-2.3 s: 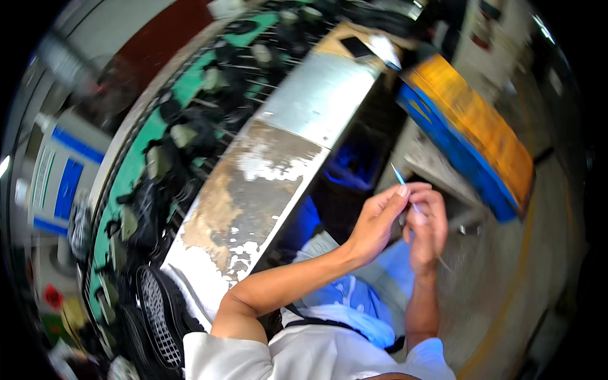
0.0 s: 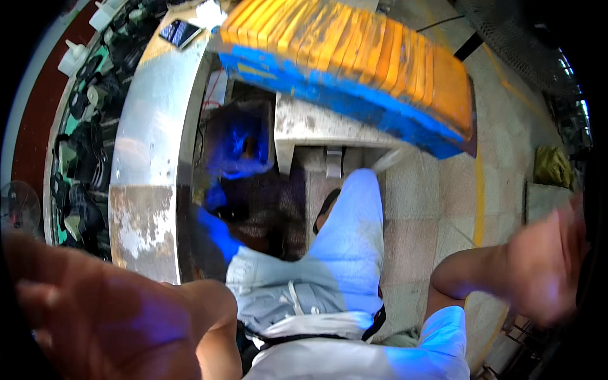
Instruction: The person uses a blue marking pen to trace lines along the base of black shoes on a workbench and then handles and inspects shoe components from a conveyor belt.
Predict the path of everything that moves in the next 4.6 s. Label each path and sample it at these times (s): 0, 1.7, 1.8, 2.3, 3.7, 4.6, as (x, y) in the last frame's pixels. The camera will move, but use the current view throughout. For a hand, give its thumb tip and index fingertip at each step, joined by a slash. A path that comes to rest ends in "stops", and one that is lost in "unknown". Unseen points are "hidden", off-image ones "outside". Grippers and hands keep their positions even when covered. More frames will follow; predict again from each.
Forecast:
blue marking pen: hidden hidden (361, 290) (336, 269) (347, 277) (390, 219)

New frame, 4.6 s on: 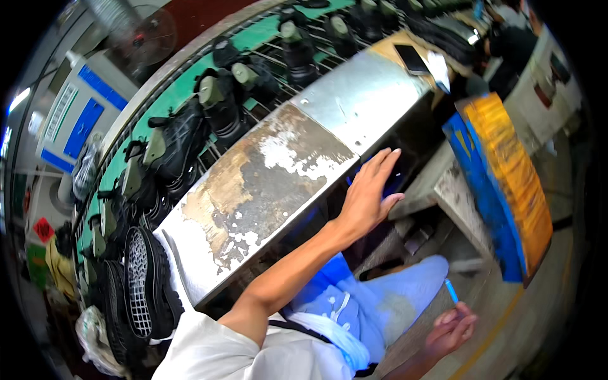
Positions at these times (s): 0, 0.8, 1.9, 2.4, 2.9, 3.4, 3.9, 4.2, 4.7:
blue marking pen: (453, 295) (446, 267) (421, 253) (405, 249) (372, 207) (562, 223) hidden hidden hidden
black shoe upper on green last: (181, 138) (181, 138) (184, 132) (173, 172) (285, 203) (531, 150) (531, 153) (536, 156) (533, 158)
black sole with blue heel insert: (190, 161) (190, 161) (195, 159) (187, 226) (286, 240) (508, 175) (509, 179) stops
left hand: (402, 190)/(397, 156) (192, 143)/(168, 143) (205, 147)/(180, 152) (196, 178)/(174, 182) (204, 156)/(218, 155) (503, 83)/(498, 84) (491, 136)/(500, 89) (513, 151)/(515, 104) (527, 128)/(520, 103)
right hand: (475, 322)/(462, 304) (454, 287)/(440, 272) (427, 270)/(406, 257) (400, 265)/(382, 251) (314, 244)/(347, 202) (536, 218)/(549, 205) (539, 218)/(551, 202) (540, 220)/(551, 204) (539, 223)/(552, 205)

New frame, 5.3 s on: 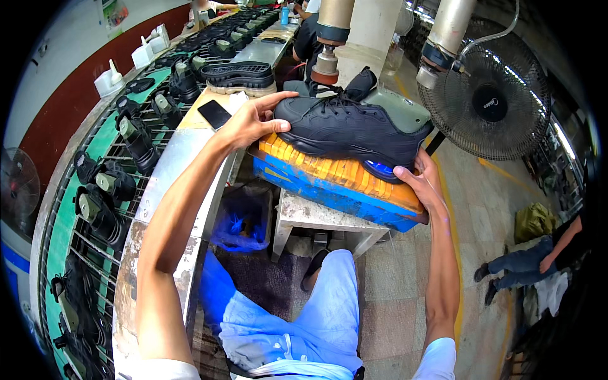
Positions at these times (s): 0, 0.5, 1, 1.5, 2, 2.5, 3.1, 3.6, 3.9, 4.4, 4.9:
blue marking pen: hidden hidden (444, 210) (404, 257) (397, 242) (370, 239) (320, 170) (364, 162) (389, 186) (347, 181) (378, 169)
black shoe upper on green last: (351, 122) (351, 128) (338, 165) (374, 186) (374, 176) (350, 183) (337, 134) (342, 129) (351, 126) (351, 137) (360, 132)
black sole with blue heel insert: (342, 154) (340, 157) (338, 196) (362, 211) (355, 202) (337, 213) (330, 165) (336, 155) (338, 150) (337, 176) (351, 161)
yellow and blue rotating press platform: (337, 182) (337, 182) (342, 210) (358, 224) (353, 218) (332, 227) (333, 188) (334, 181) (332, 180) (332, 187) (340, 179)
left hand: (290, 129)/(295, 96) (284, 130)/(289, 98) (301, 198)/(289, 160) (377, 267)/(388, 242) (385, 271)/(391, 246) (326, 253)/(344, 232) (247, 168)/(256, 153) (289, 181)/(254, 136) (276, 148)/(261, 112) (259, 188)/(264, 182) (255, 151)/(259, 141)
right hand: (393, 168)/(401, 140) (390, 171)/(399, 146) (450, 225)/(445, 196) (416, 280)/(405, 257) (405, 261)/(396, 246) (386, 265)/(373, 246) (330, 187)/(325, 174) (371, 181)/(366, 167) (400, 204)/(393, 190) (357, 199)/(347, 184) (387, 185)/(381, 171)

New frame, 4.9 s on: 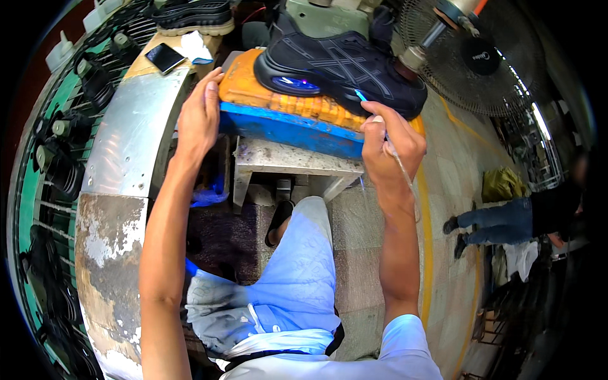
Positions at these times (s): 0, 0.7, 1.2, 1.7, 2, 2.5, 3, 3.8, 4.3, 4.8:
blue marking pen: (365, 101) (458, 178) (389, 110) hidden hidden hidden hidden hidden hidden (363, 57)
black shoe upper on green last: (340, 62) (329, 72) (323, 63) (296, 65) (91, 259) (65, 233) (61, 204) (64, 194) stops
black sole with blue heel insert: (328, 93) (314, 102) (336, 126) (356, 99) (309, 72) (326, 75) (333, 75) (22, 142) hidden hidden
yellow and blue rotating press platform: (313, 114) (308, 121) (321, 142) (300, 118) (300, 118) (300, 118) (300, 118) (323, 104) (324, 103) (328, 104)
left hand: (212, 81)/(218, 71) (216, 60)/(224, 54) (281, 107)/(274, 84) (195, 2)/(222, 9) (45, 236)/(59, 238) (59, 249)/(42, 249) (50, 210)/(36, 215) unknown
right hand: (375, 120)/(369, 103) (467, 192)/(457, 175) (329, 127)/(370, 104) (371, 107)/(379, 80) (363, 104)/(372, 79) (373, 112)/(385, 83) (386, 114)/(393, 87) (332, 68)/(340, 59) (342, 68)/(344, 61) (344, 71)/(348, 63)

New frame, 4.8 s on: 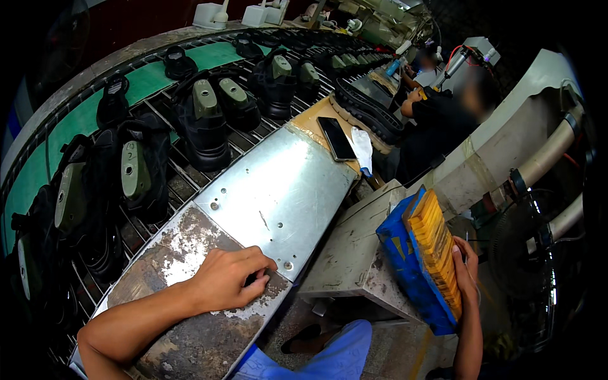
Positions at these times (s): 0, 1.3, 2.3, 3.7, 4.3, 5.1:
black shoe with sole on green last: (43, 266) (43, 266) (43, 266) (70, 318) (45, 285) (54, 297)
yellow and blue rotating press platform: (423, 258) (422, 257) (410, 256) (418, 256) (421, 258) (422, 259)
left hand: (263, 279)/(269, 271) (263, 279)/(270, 271) (252, 279)/(256, 271) (98, 354)/(63, 354) (114, 361)/(85, 358) (118, 361)/(88, 367)
right hand: (453, 246)/(453, 236) (454, 245)/(454, 234) (445, 237)/(440, 229) (452, 250)/(451, 241) stops

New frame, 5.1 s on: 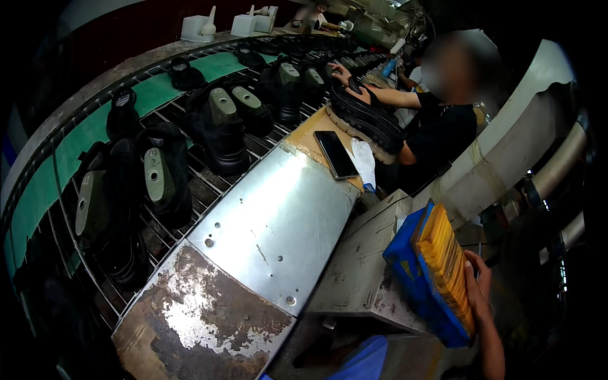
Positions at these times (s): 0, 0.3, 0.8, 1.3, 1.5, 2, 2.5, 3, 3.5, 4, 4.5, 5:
blue marking pen: hidden hidden (473, 274) (284, 368) (291, 369) hidden hidden hidden hidden hidden (485, 316) (486, 341)
black shoe with sole on green last: (62, 332) (65, 331) (95, 359) outside (186, 379) (453, 308) (476, 264) (480, 263) (482, 263) (475, 264) (480, 280) (479, 284)
yellow and blue rotating press platform: (432, 273) (434, 273) (447, 274) (447, 274) (447, 274) (447, 274) (447, 274) (447, 274) (447, 274) (447, 274) (446, 306) (438, 294)
left hand: outside outside outside outside/(98, 368) (91, 354)/(94, 332) (431, 268)/(413, 246) (453, 235)/(451, 201) (447, 260)/(456, 206) (457, 263)/(459, 213) (426, 260)/(446, 202) (435, 296)/(442, 242) (446, 369)/(466, 351)
right hand: (467, 260)/(465, 252) (469, 260)/(466, 252) (438, 298)/(444, 280) outside/(263, 377) outside/(271, 374) (440, 346)/(459, 319) (476, 297)/(481, 275) (474, 296)/(480, 272) (472, 298)/(480, 269) (474, 295)/(481, 268) (490, 322)/(487, 300) (486, 355)/(489, 337)

